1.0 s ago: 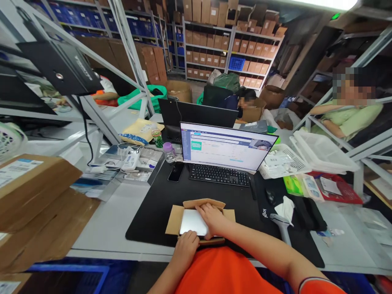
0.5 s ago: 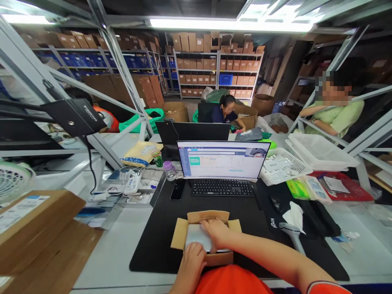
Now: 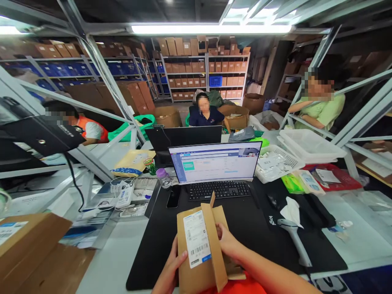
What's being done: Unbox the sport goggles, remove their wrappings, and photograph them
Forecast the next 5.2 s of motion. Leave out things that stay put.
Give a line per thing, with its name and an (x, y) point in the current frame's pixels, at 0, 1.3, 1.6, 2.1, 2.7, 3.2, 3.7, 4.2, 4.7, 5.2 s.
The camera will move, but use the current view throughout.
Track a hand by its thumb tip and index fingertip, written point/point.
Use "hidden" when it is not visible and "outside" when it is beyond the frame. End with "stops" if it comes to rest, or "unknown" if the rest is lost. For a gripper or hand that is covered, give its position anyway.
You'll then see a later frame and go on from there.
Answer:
brown cardboard shipping box: (201, 247) hidden hidden (82, 277) stops
silver and red goggles box sleeve: hidden (227, 234) (213, 231) (209, 234) (207, 228) (217, 227) (223, 238) (218, 242) (215, 233) (216, 228)
right hand: (204, 247)/(209, 227) (233, 219)/(228, 222) (221, 235)/(223, 205) (227, 250)/(222, 217) (226, 222)/(222, 210) (240, 237)/(229, 214) (243, 241)/(236, 219) (235, 232)/(237, 237) (233, 221)/(233, 221) (234, 218)/(234, 217)

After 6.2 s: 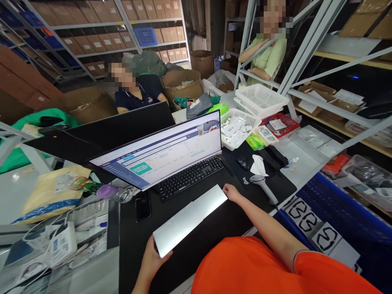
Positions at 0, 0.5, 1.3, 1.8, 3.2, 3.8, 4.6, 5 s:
silver and red goggles box sleeve: (175, 230) (154, 249) (165, 248) (168, 244) (152, 239) stops
silver inner tray box: (208, 203) (206, 204) (199, 212) (204, 219) (215, 234) (214, 239) (199, 215) (191, 200)
black zippered goggles case: hidden hidden hidden hidden (206, 205) (206, 205) (223, 199) (234, 196)
left hand: (170, 248)/(159, 231) (132, 267)/(123, 258) (151, 262)/(166, 229) (169, 264)/(148, 238) (205, 255)/(211, 252) (200, 262)/(204, 242) (194, 235)/(200, 236) (190, 213)/(186, 202)
right hand: (220, 190)/(221, 187) (219, 192)/(220, 191) (219, 209)/(200, 195) (222, 210)/(208, 203) (229, 234)/(226, 233) (224, 214)/(216, 212) unknown

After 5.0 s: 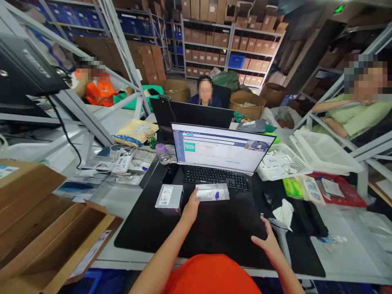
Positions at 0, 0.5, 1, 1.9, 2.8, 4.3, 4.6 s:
black zippered goggles case: (250, 216) (220, 220) (216, 211) (223, 223) (218, 197) (218, 221) (210, 229)
grey drawstring pouch with blue cord: hidden hidden hidden hidden (219, 193) (273, 223) (260, 232)
left hand: (204, 202)/(204, 192) (217, 219)/(217, 210) (210, 203)/(212, 202) (220, 239)/(217, 209) (209, 184)/(216, 187) (213, 215)/(214, 213) (215, 227)/(217, 221)
right hand: (252, 235)/(258, 218) (236, 223)/(223, 239) (237, 227)/(236, 222) (232, 211)/(227, 206) (227, 233)/(221, 225) (270, 225)/(272, 219) (260, 232)/(261, 225)

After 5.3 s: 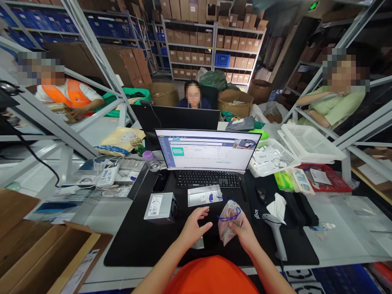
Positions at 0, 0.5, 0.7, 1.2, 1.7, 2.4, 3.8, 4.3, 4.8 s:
grey drawstring pouch with blue cord: (229, 221) (208, 230) (208, 235) (205, 234) (206, 231) (210, 233) (214, 253) (212, 242) (206, 250)
left hand: (210, 222)/(211, 208) (201, 234)/(207, 225) (205, 241)/(210, 234) (197, 245)/(194, 244) (196, 243)/(198, 242) (207, 244)/(207, 236) (207, 250)/(213, 242) (212, 232)/(211, 233) unknown
right hand: (229, 222)/(232, 207) (219, 231)/(210, 211) (215, 242)/(206, 230) (219, 239)/(212, 240) (215, 241)/(208, 239) (214, 241)/(208, 243) (215, 244)/(212, 248) (226, 222)/(224, 228) (230, 243)/(218, 241)

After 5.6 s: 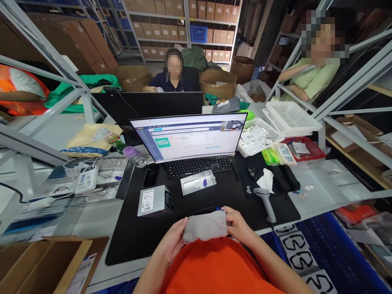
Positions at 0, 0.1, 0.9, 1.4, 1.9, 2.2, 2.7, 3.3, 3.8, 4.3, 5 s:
grey drawstring pouch with blue cord: (206, 226) (208, 223) (210, 199) (201, 198) stops
pink mirrored sport goggles: hidden hidden (251, 190) (244, 189) (233, 196) (233, 191) (211, 205) (210, 195) (215, 196) (216, 204) (208, 207)
left hand: (190, 218)/(193, 221) (192, 221)/(194, 221) (198, 205)/(194, 204) (196, 198)/(194, 196) (190, 212)/(190, 207) (191, 216)/(192, 212) (199, 214)/(194, 200) (197, 195)/(199, 200) (206, 213)/(201, 192) (211, 209)/(212, 195) (200, 213)/(198, 204)
right hand: (220, 226)/(218, 231) (221, 221)/(220, 225) (257, 197)/(254, 196) (255, 194)/(252, 195) (244, 199)/(240, 201) (245, 196)/(241, 197) (225, 206)/(221, 207) (229, 191)/(225, 198) (234, 190)/(233, 198) (229, 199)/(225, 203) (267, 185)/(270, 185)

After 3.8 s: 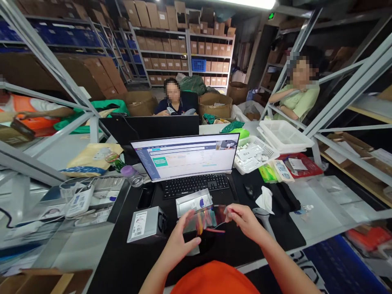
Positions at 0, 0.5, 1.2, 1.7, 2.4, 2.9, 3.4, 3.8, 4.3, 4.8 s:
pink mirrored sport goggles: (208, 218) (210, 227) (202, 231) (200, 228) (199, 230) (206, 234) (199, 236) (200, 226) (208, 228) (205, 229)
white cleaning cloth: (265, 199) (265, 199) (265, 197) (272, 187) (222, 220) (227, 224) (229, 223) (241, 222) (221, 245) (208, 244)
left hand: (199, 238)/(195, 214) (204, 233)/(206, 218) (194, 238)/(191, 228) (194, 236)/(191, 226) (195, 242)/(193, 238) (202, 240)/(198, 236) (195, 243)/(193, 238) (194, 236)/(194, 222) (200, 233)/(199, 218) (200, 244)/(203, 227)
right hand: (227, 211)/(227, 220) (222, 221)/(218, 226) (267, 204)/(270, 204) (280, 191)/(277, 192) (226, 210)/(225, 214) (235, 236)/(236, 229) (236, 219)/(236, 228) (248, 215)/(248, 209) (227, 252)/(223, 235) (203, 252)/(217, 252)

